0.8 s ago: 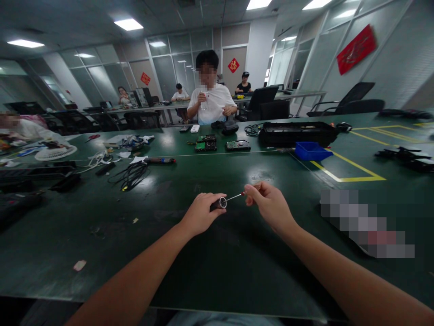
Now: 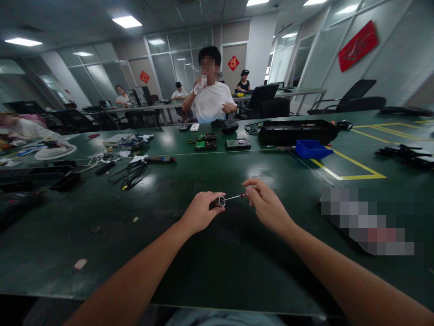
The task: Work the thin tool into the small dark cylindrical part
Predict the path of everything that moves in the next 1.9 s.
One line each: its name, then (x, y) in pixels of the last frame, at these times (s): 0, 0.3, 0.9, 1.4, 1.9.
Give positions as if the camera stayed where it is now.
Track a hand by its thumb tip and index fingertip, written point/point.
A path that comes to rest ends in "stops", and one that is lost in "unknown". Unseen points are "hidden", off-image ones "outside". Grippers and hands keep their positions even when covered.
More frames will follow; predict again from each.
thin red-handled screwdriver: (242, 196) (245, 191) (244, 192) (244, 193) (249, 187)
left hand: (223, 208)/(226, 195) (224, 207)/(228, 193) (224, 211)/(229, 197) (223, 205)/(225, 195) (232, 200)/(224, 201)
right hand: (247, 187)/(243, 188) (250, 179)/(248, 187) (250, 183)/(246, 188) (248, 185)/(246, 189) (255, 181)/(252, 183)

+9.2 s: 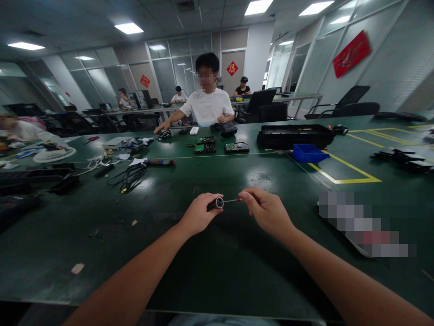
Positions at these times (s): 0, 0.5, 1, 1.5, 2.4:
left hand: (221, 209)/(225, 197) (222, 210)/(225, 197) (222, 210)/(225, 196) (223, 214)/(228, 199) (224, 200)/(220, 199)
right hand: (243, 194)/(239, 197) (245, 189)/(242, 191) (251, 184)/(249, 189) (247, 189)/(243, 194) (247, 190)/(244, 193)

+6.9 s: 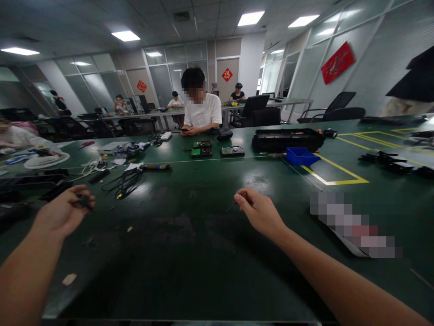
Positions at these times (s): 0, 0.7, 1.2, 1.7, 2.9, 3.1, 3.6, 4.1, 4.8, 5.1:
thin red-handled screwdriver: (235, 203) (237, 202) (238, 201) (235, 198) (236, 200) (237, 199) (242, 196) (238, 196) (237, 200) (237, 200)
small dark cylindrical part: (83, 201) (222, 216) (211, 206) (216, 206) stops
left hand: (96, 199)/(99, 189) (225, 219)/(233, 212) (213, 211)/(220, 201) (219, 211)/(223, 200) stops
right hand: (237, 196)/(234, 198) (237, 198)/(234, 195) (242, 195)/(238, 193) (241, 195)/(238, 193) (240, 196)/(240, 199) (241, 196)/(238, 199) (250, 184)/(246, 191) (244, 187)/(241, 191) (241, 193)/(239, 193) (241, 193)/(238, 193)

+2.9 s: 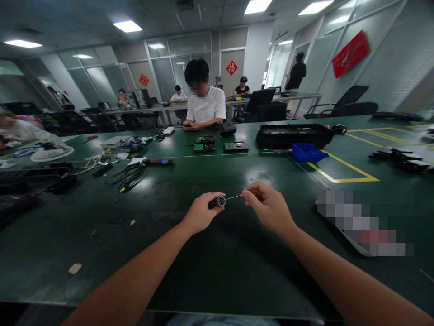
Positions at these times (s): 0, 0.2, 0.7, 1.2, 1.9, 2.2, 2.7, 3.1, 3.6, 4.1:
small dark cylindrical part: (218, 201) (218, 202) (220, 202) (220, 202) (220, 202) (218, 201) (220, 202) (219, 205) (218, 207) (212, 195)
left hand: (222, 208)/(226, 195) (222, 208)/(226, 196) (223, 208)/(228, 196) (225, 208)/(228, 196) (223, 208)/(226, 197) (222, 207)/(225, 196) (223, 208)/(227, 196) (221, 210)/(227, 198) (221, 211)/(227, 199) (215, 201)/(216, 191)
right hand: (244, 191)/(244, 195) (244, 191)/(241, 194) (254, 179)/(249, 187) (248, 183)/(245, 187) (244, 189)/(242, 189) (245, 189)/(242, 189) (248, 184)/(248, 190) (246, 184)/(245, 189) (243, 191)/(241, 193) (246, 189)/(244, 192)

